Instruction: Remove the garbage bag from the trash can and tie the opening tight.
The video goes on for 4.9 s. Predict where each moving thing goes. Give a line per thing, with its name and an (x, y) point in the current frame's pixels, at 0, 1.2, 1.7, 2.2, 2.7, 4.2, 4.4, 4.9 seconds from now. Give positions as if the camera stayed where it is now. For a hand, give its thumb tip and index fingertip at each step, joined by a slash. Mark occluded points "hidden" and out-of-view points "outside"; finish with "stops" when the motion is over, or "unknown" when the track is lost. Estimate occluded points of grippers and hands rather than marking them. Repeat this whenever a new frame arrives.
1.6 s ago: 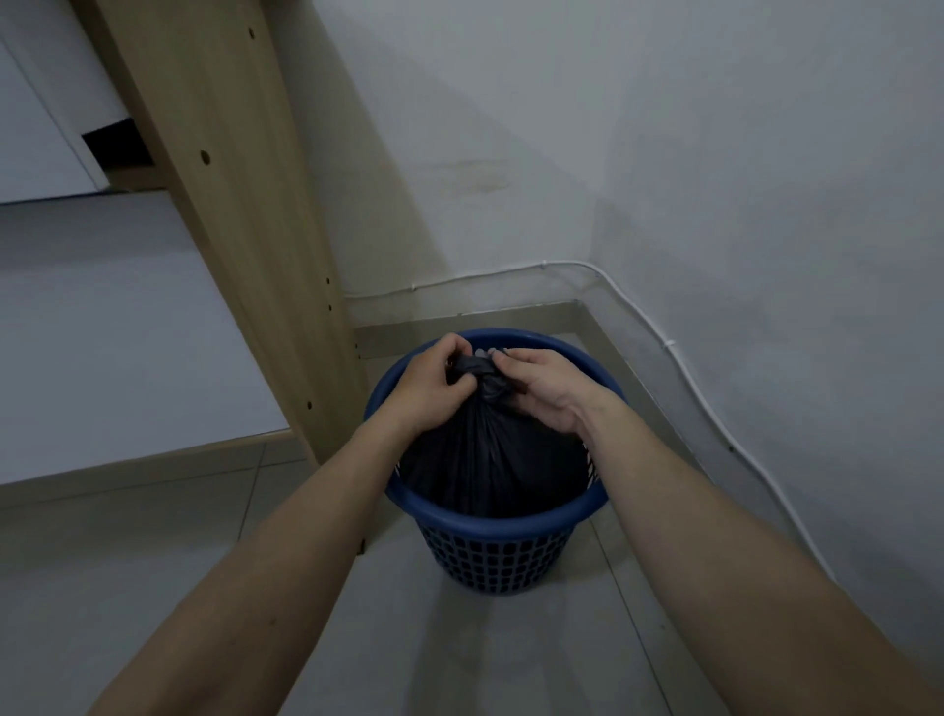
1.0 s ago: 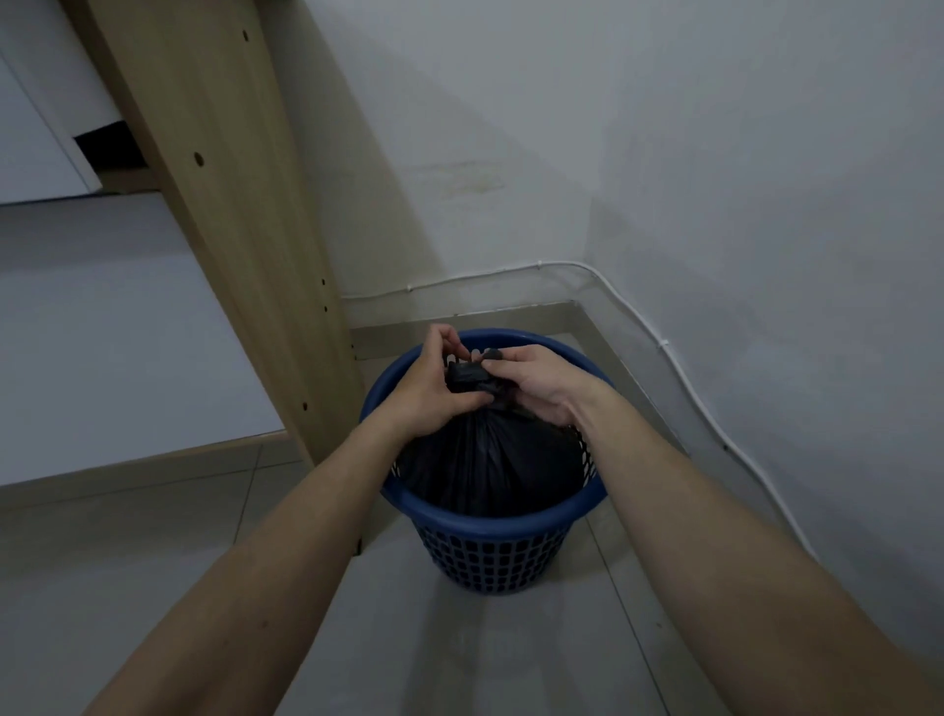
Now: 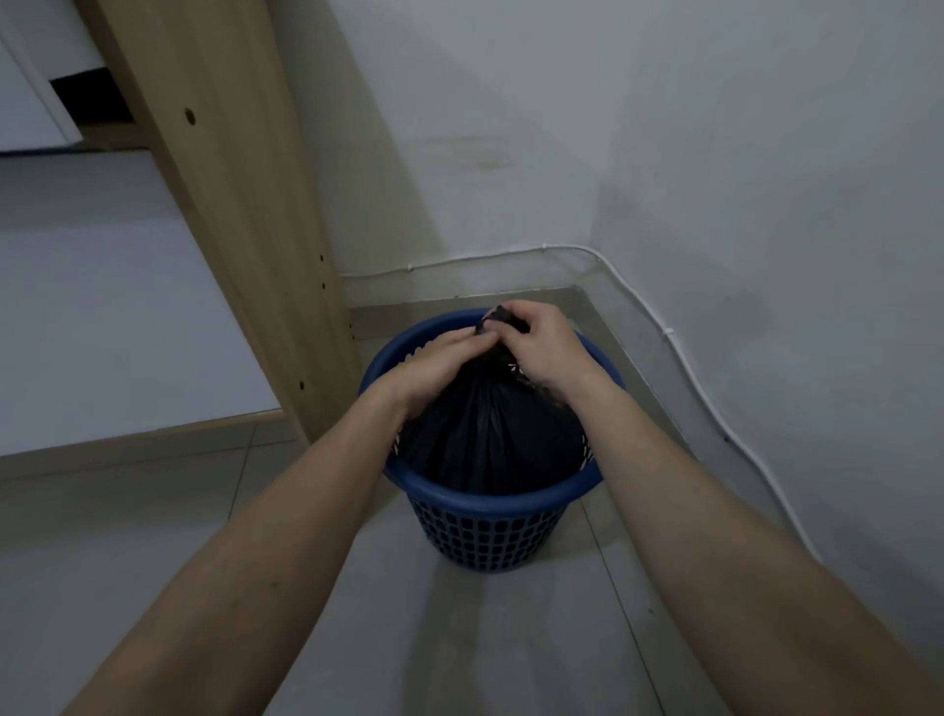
full black garbage bag: (493, 428) (509, 428) (505, 428) (502, 435) (491, 432) (505, 387) (510, 393) (504, 387)
left hand: (502, 340)/(512, 342) (510, 356)/(511, 370) (515, 353)/(514, 357) (516, 372)/(509, 377) (500, 357)/(488, 356) (474, 308)/(469, 291) (459, 317)/(461, 312) (434, 297)/(445, 294)
right hand: (489, 324)/(482, 327) (506, 299)/(501, 311) (507, 297)/(499, 303) (507, 299)/(498, 307) (491, 438)/(509, 357) (504, 303)/(511, 302) (503, 320)/(507, 306) (514, 320)/(547, 332)

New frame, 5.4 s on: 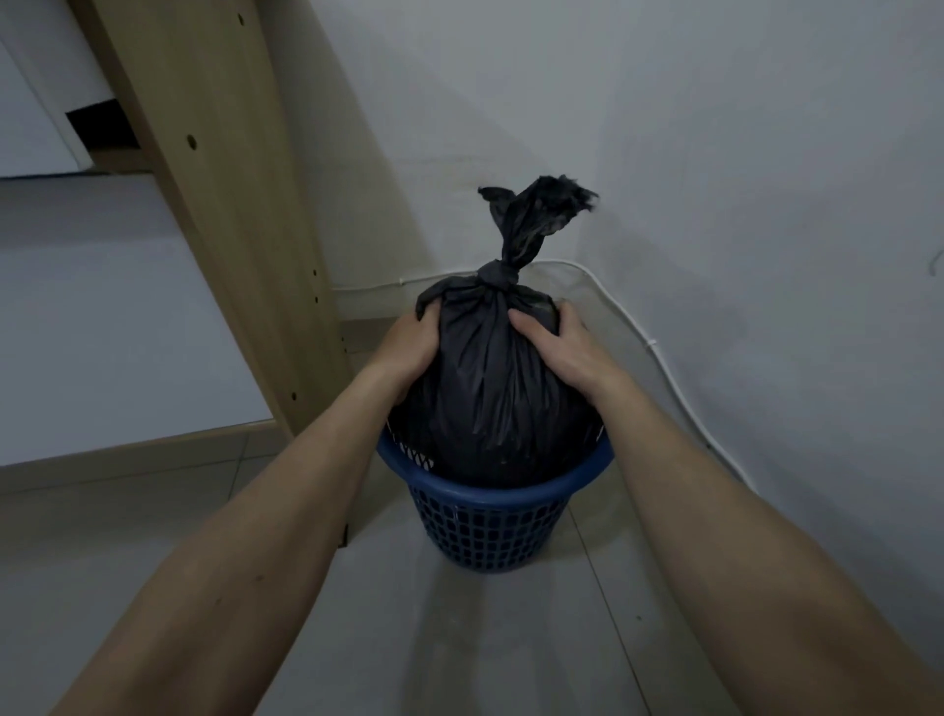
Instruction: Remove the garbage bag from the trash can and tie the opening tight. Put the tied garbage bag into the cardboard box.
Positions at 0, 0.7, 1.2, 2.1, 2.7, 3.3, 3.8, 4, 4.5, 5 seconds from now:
full black garbage bag: (494, 384) (493, 302) outside hidden hidden hidden hidden hidden outside outside
left hand: (442, 289)/(452, 305) (472, 211)/(467, 237) outside unknown
right hand: (509, 310)/(540, 311) (506, 214)/(521, 258) outside unknown

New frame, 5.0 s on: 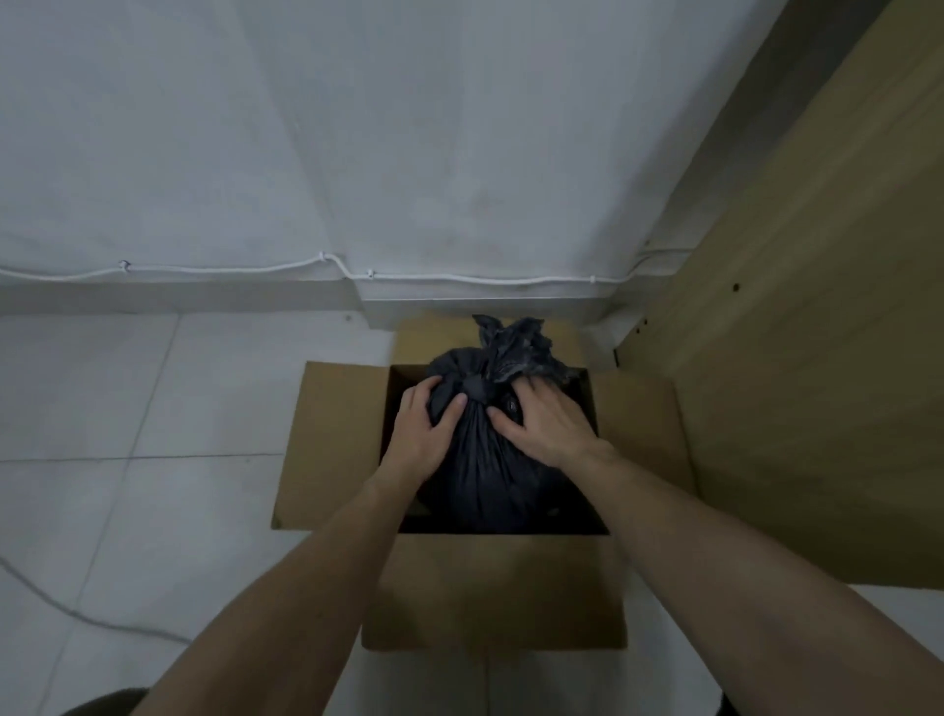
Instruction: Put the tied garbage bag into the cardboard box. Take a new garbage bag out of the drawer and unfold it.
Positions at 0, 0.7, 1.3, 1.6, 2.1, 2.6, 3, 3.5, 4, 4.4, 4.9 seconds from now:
full black garbage bag: (488, 446) (486, 451) (525, 440) (525, 440) (525, 440) (525, 440) (525, 440) hidden hidden hidden hidden
left hand: (462, 398)/(440, 379) (466, 418)/(453, 397) (440, 364)/(408, 335) unknown
right hand: (490, 408)/(510, 383) (493, 423)/(525, 387) (553, 383)/(588, 372) unknown

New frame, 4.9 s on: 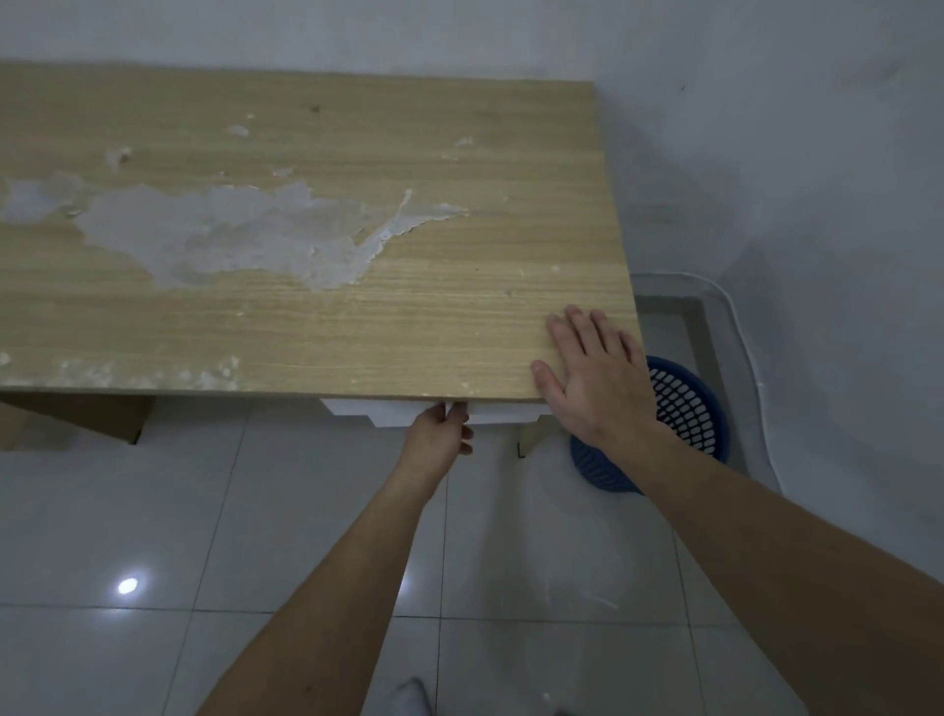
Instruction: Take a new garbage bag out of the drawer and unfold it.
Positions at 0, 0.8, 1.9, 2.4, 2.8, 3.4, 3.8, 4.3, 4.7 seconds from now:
empty black garbage bag: hidden (396, 430) (377, 461) (466, 287) (551, 286) (550, 287) (551, 293) (618, 207) outside
white desk drawer: (440, 409) (458, 447) (466, 464) (464, 464) (454, 439) (447, 407) (461, 407) stops
left hand: (459, 402)/(469, 420) (460, 478)/(468, 511) (462, 542)/(479, 564) (456, 530)/(465, 572) (454, 484)/(463, 524) (451, 406)/(467, 432) (467, 416)/(463, 434) (536, 138)/(531, 140) outside
right hand: (541, 360)/(558, 315) (539, 360)/(558, 316) (396, 488)/(426, 469) (503, 325)/(490, 293) (545, 338)/(552, 302) (544, 340)/(549, 305) (553, 344)/(556, 315) (656, 195)/(670, 249) outside

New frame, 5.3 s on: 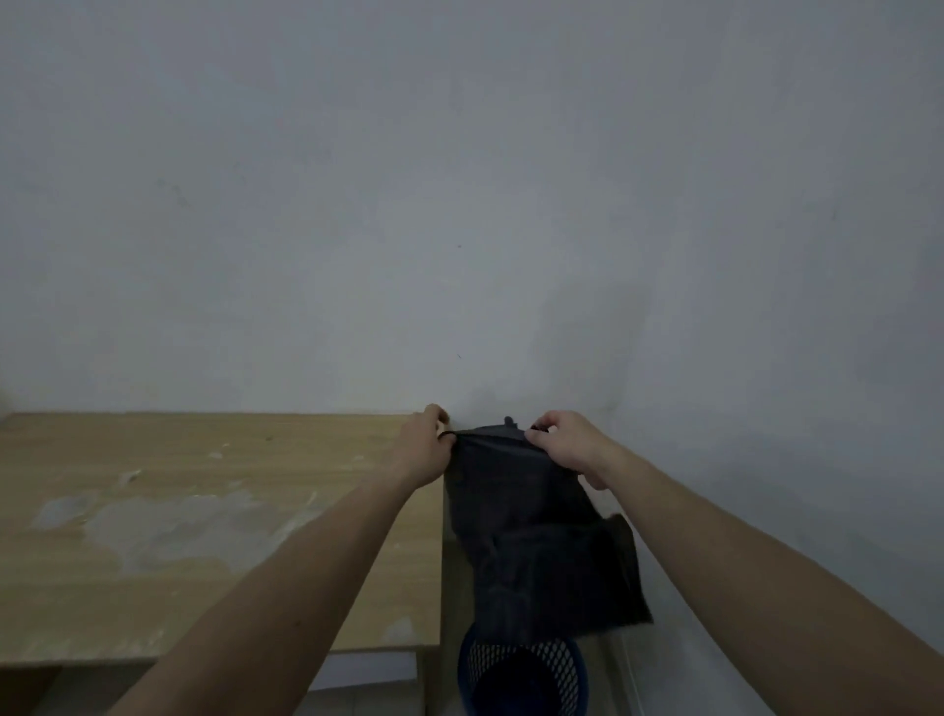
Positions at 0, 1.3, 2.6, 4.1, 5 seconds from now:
empty black garbage bag: (538, 539) (501, 581) (537, 624) (541, 641) (546, 640)
left hand: (453, 431)/(445, 422) (473, 475)/(467, 466) (539, 520)/(557, 510) (537, 590)/(534, 583) (515, 647)/(519, 638)
right hand: (525, 429)/(528, 435) (544, 450)/(533, 454) (553, 557)/(551, 545) (532, 582)/(545, 568) (548, 603)/(546, 593)

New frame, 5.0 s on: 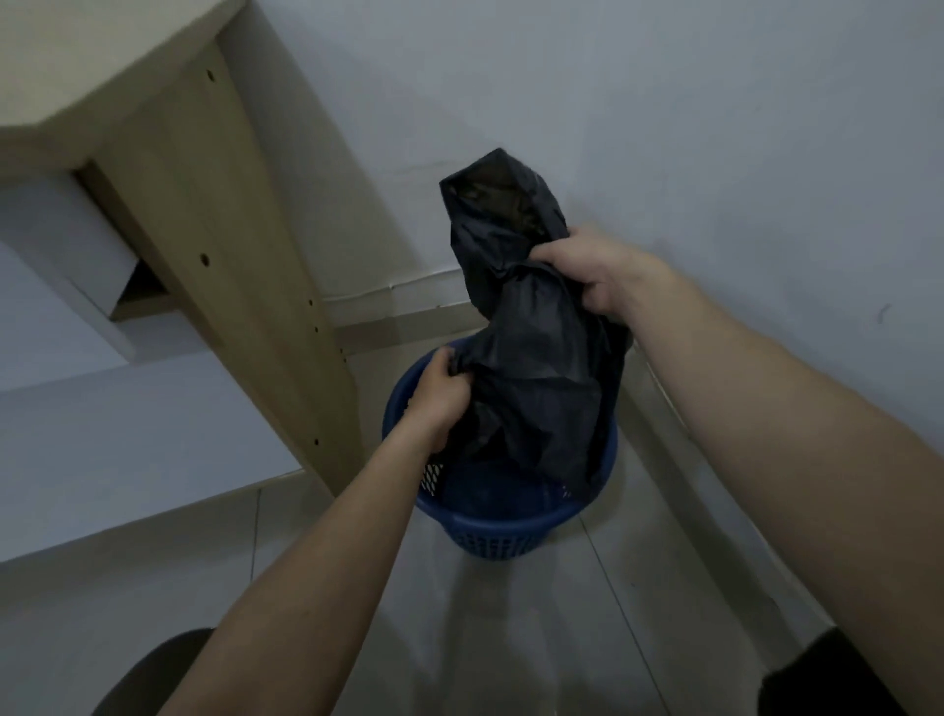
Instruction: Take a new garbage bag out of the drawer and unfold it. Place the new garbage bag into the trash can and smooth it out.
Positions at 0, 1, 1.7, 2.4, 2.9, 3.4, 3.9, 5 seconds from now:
empty black garbage bag: (531, 340) (493, 396) (513, 397) (501, 405) (503, 424) (502, 436) (496, 403) (489, 407)
left hand: (474, 372)/(480, 358) (457, 311)/(471, 305) (435, 294)/(454, 327) (428, 314)/(434, 338) (423, 329)/(426, 345) (393, 352)/(386, 377) (410, 367)/(403, 373) (403, 384)/(392, 384)
right hand: (525, 265)/(518, 254) (519, 343)/(499, 370) (577, 299)/(561, 343) (566, 311)/(553, 323) (548, 325)/(546, 339) (547, 335)/(547, 373) (540, 356)/(573, 365) (591, 393)/(592, 396)

